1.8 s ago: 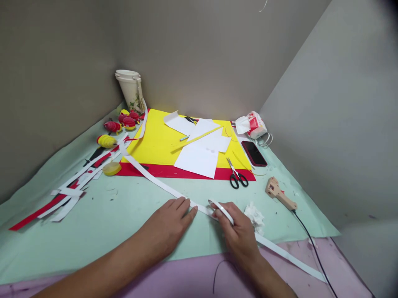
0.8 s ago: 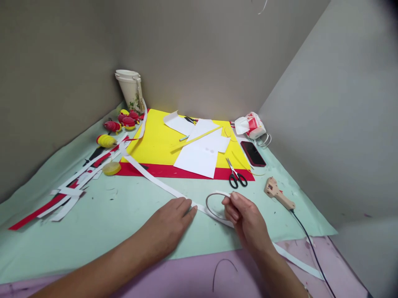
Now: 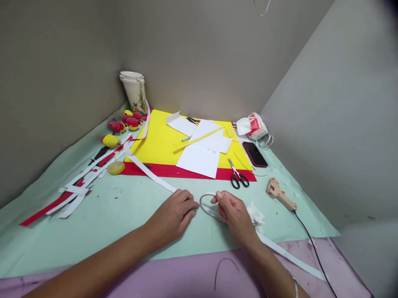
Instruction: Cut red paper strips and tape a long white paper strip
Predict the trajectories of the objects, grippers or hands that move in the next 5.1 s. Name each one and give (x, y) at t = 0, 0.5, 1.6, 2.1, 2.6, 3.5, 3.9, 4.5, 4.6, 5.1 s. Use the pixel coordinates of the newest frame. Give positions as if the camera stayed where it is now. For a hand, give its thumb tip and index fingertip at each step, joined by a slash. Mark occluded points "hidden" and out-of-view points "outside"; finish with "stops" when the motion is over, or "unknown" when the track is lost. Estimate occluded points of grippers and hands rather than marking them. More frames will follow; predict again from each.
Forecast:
left hand: (194, 210)/(201, 210) (192, 209)/(201, 209) (201, 190)/(197, 200) (202, 193)/(196, 201) (203, 193)/(199, 202) (203, 195)/(196, 202) (199, 192)/(191, 199) (195, 195)/(188, 200) (195, 195)/(188, 199) (191, 196)/(185, 197)
right hand: (218, 192)/(214, 205) (216, 192)/(212, 205) (209, 194)/(207, 207) (209, 195)/(206, 208) (207, 197)/(206, 209) (206, 198)/(205, 210) (205, 200)/(205, 209) (208, 208)/(202, 205) (209, 209)/(202, 206) (209, 212)/(199, 208)

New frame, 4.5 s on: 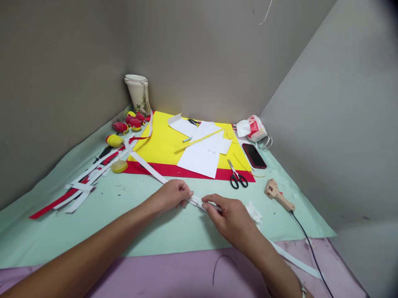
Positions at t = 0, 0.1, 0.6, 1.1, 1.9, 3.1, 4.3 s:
left hand: (196, 193)/(189, 198) (195, 193)/(188, 198) (191, 194)/(186, 196) (187, 196)/(186, 196) (187, 197)/(187, 197) (192, 198)/(188, 199) (187, 218)/(200, 209)

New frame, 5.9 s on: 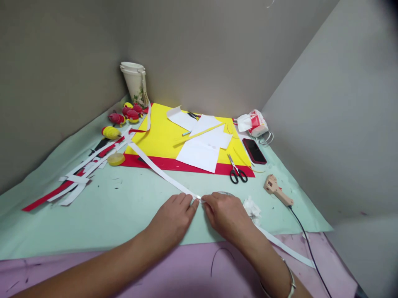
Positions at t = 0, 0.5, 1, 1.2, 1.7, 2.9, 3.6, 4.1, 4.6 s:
long white paper strip: (200, 199) (200, 199) (200, 199) (200, 199) (199, 199) (199, 199) (200, 199) (208, 199) (209, 198)
left hand: (188, 211)/(199, 201) (188, 212)/(198, 202) (187, 212)/(198, 202) (187, 211)/(198, 201) (186, 212)/(197, 202) (186, 210)/(197, 197) (189, 214)/(201, 200) (196, 210)/(204, 202) (195, 211)/(208, 198)
right hand: (208, 203)/(205, 205) (207, 202)/(206, 206) (206, 202)/(207, 208) (206, 202)/(206, 208) (207, 202)/(207, 209) (207, 202)/(207, 209) (211, 205)/(204, 204) (218, 199)/(210, 194) (217, 195)/(209, 190)

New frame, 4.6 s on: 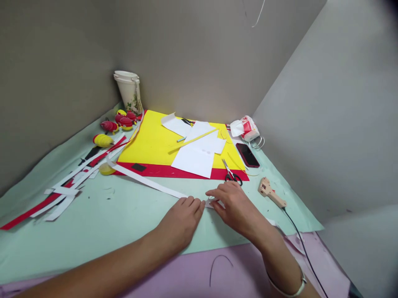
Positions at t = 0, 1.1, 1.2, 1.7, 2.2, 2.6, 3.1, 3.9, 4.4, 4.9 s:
thin roll of tape: (218, 197) (211, 193) (211, 193) (210, 192) (210, 192) (210, 191) (208, 191) (201, 181) (197, 178) (198, 178)
black-handled scissors: (230, 174) (229, 172) (228, 173) (244, 227) (208, 249) (209, 248) (208, 237) (208, 246) (223, 188) (227, 190)
left hand: (192, 219)/(205, 204) (202, 198)/(202, 200) (202, 198)/(202, 200) (202, 197)/(202, 199) (202, 197)/(201, 198) (202, 196)/(201, 199) (202, 197)/(201, 199) (197, 188)/(195, 192) (194, 185)/(193, 189) (195, 185)/(193, 188)
right hand: (213, 201)/(206, 196) (231, 177)/(231, 175) (232, 178)/(232, 175) (247, 231)/(233, 218) (217, 247)/(202, 244) (217, 250)/(204, 254) (213, 246)/(208, 238) (210, 248)/(201, 241) (230, 195)/(226, 190) (216, 220)/(203, 210)

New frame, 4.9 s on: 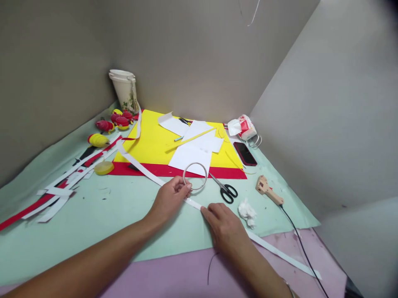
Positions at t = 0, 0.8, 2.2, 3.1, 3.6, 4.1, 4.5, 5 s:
thin roll of tape: (195, 177) (190, 174) (212, 197) (214, 211) (223, 213) (222, 215) (218, 210) (215, 205)
left hand: (192, 184)/(191, 187) (186, 181)/(185, 185) (196, 200)/(198, 199) (198, 203)/(201, 203) (192, 201)/(193, 205) (187, 198)/(189, 200) stops
right hand: (214, 219)/(201, 209) (207, 216)/(194, 205) (221, 212)/(232, 191) (235, 210)/(226, 223) (238, 210)/(228, 223) (239, 205)/(228, 221) (225, 195)/(217, 209) (219, 191)/(212, 205)

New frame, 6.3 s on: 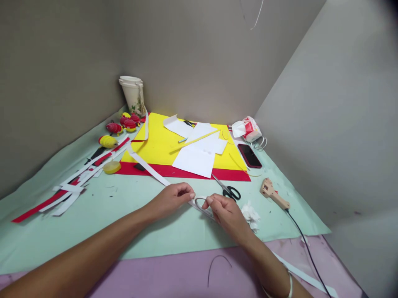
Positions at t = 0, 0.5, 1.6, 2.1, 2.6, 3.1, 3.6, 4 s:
thin roll of tape: (208, 206) (207, 206) (215, 210) (220, 212) (222, 211) stops
left hand: (196, 195)/(193, 200) (196, 194)/(192, 199) (189, 195)/(187, 198) (187, 197)/(184, 199) stops
right hand: (208, 199)/(204, 211) (208, 200)/(204, 212) (211, 204)/(207, 200) (215, 212)/(208, 209) (213, 216)/(207, 216) (212, 216)/(211, 224) stops

